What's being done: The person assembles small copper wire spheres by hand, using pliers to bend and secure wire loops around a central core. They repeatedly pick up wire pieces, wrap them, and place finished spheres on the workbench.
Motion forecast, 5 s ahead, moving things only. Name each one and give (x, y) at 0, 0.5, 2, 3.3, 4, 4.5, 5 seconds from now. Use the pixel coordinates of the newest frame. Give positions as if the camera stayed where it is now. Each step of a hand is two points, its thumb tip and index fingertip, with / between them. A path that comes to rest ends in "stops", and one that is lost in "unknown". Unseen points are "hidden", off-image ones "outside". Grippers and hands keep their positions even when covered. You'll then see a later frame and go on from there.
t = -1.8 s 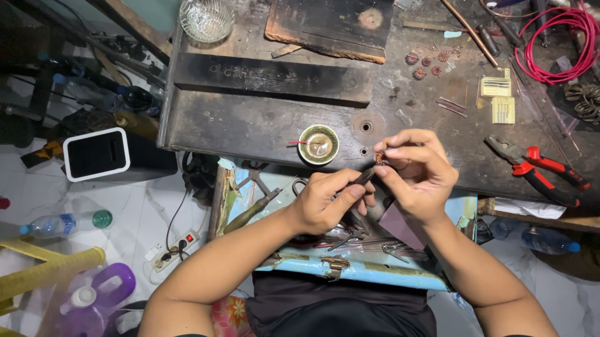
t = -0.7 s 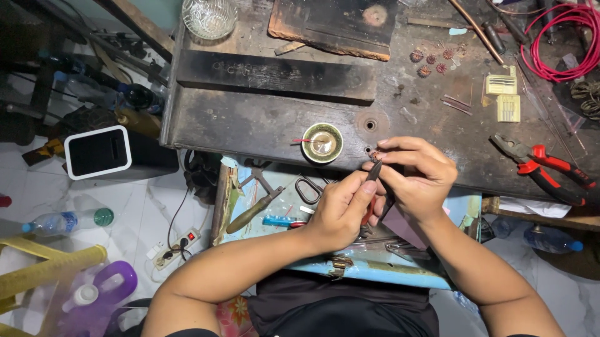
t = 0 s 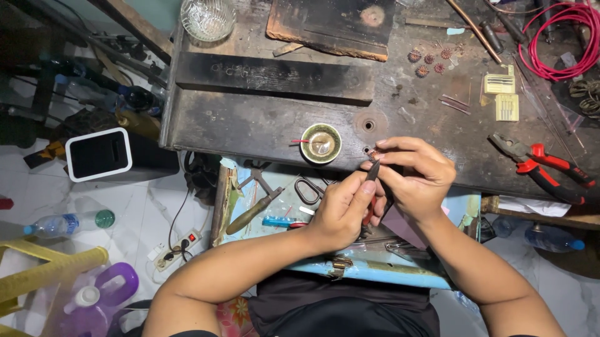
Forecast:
copper wire sphere: (374, 155) (380, 153) (373, 148) (387, 139) (393, 123) (391, 137) (387, 137)
red-handled pliers with dark jaws: (370, 178) (375, 181) (365, 174) (373, 219) (350, 211) stops
left hand: (372, 182)/(385, 199) (375, 187)/(387, 198) (365, 179)/(382, 188) (366, 222)/(365, 214) (363, 193)/(366, 186) (351, 152)/(350, 160) (353, 159)/(353, 159)
right hand: (365, 159)/(379, 159) (371, 156)/(399, 139) (368, 154)/(378, 141) (378, 146)/(395, 128) (391, 128)/(399, 115) (389, 142)/(417, 120) (382, 144)/(416, 114)

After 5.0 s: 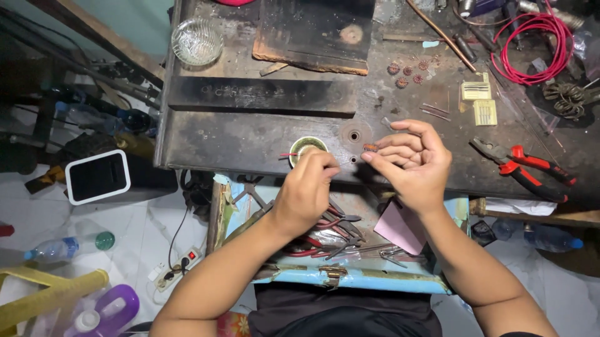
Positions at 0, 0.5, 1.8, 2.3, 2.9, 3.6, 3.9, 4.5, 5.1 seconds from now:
copper wire sphere: (370, 147) (364, 156) (348, 173) stops
left hand: (337, 170)/(338, 170) (323, 160)/(328, 157) (332, 175)/(329, 162) (334, 174)/(329, 160) (331, 174)/(328, 160) (332, 174)/(327, 159) (334, 174)/(329, 161) (334, 173)/(335, 173) (336, 176)/(339, 177)
right hand: (366, 154)/(396, 124) (365, 164)/(379, 149) (351, 181)/(355, 161) (349, 183)/(353, 164) (351, 183)/(353, 166) (351, 181)/(353, 166) (357, 174)/(356, 167) (354, 178)/(357, 162) (353, 181)/(359, 165)

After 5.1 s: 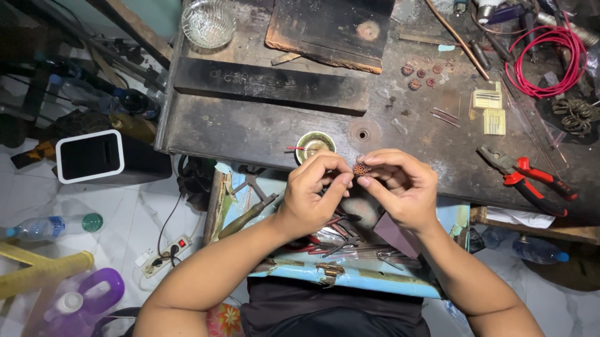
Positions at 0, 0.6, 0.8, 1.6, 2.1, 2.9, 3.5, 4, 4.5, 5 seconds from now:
copper wire sphere: (361, 169) (362, 171) (361, 171) (361, 175) (362, 176) stops
right hand: (362, 178)/(369, 163) (362, 180)/(369, 164) (363, 181)/(369, 166) (371, 173)/(369, 169) (369, 174)/(368, 172) (367, 185)/(369, 175) stops

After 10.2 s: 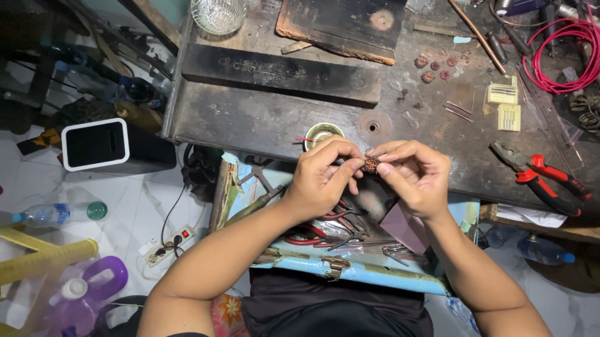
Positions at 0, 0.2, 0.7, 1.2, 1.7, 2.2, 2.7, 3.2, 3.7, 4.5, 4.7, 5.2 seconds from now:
copper wire sphere: (370, 165) (370, 164) (370, 164) (373, 162) (396, 147) (399, 146) (401, 144) (403, 146) (406, 146) (404, 149) (397, 153) (393, 156)
red-handled pliers with grey jaws: (349, 223) (349, 223) (349, 223) (349, 223) (349, 223) (349, 223) (349, 223) (358, 222) (366, 222) (391, 132) (394, 132) (377, 135)
left hand: (356, 157)/(361, 160) (355, 157)/(362, 159) (355, 157)/(361, 160) (356, 158)/(358, 148) (342, 211)/(347, 204) (339, 205)/(344, 206) (333, 227)/(330, 230) (354, 230)/(355, 223) (354, 247)/(349, 241) (374, 162)/(379, 140) (373, 166)/(382, 145) (370, 167)/(377, 144)
right hand: (377, 165)/(382, 160) (377, 165)/(382, 160) (377, 166)/(381, 158) (381, 163)/(384, 155) (404, 149)/(407, 140) (407, 148)/(412, 140) (409, 146)/(413, 139) (410, 151)/(415, 142) (415, 151)/(418, 139) (410, 154)/(413, 143) (404, 159)/(406, 148) (398, 160)/(400, 149)

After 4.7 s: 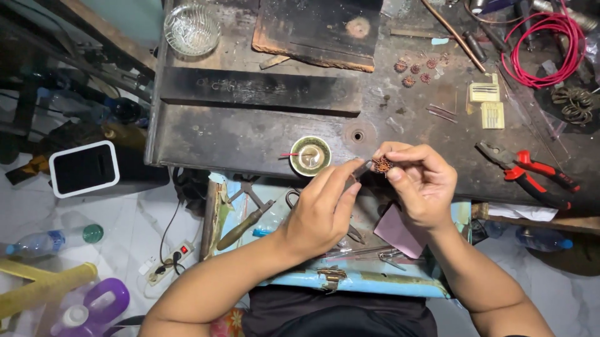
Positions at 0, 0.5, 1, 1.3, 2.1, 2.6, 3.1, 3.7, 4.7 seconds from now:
copper wire sphere: (382, 165) (378, 168) (376, 168) (376, 168) (377, 168) (377, 168) (376, 167) (373, 169) (362, 151)
red-handled pliers with grey jaws: (360, 171) (353, 173) (349, 171) (348, 171) (349, 171) (348, 171) (347, 172) (344, 175) (330, 167)
left hand: (356, 183)/(364, 161) (353, 184)/(359, 160) (351, 184)/(357, 160) (352, 183)/(358, 161) (351, 182)/(359, 161) (351, 183)/(358, 162) (351, 182)/(358, 162) (351, 184)/(356, 169) (336, 176)/(334, 178)
right hand: (389, 171)/(390, 159) (383, 172)/(384, 161) (381, 173)/(383, 162) (382, 173)/(383, 162) (382, 172)/(383, 162) (381, 172)/(381, 161) (379, 171)/(380, 161) (376, 173)/(376, 164) (361, 159)/(364, 144)

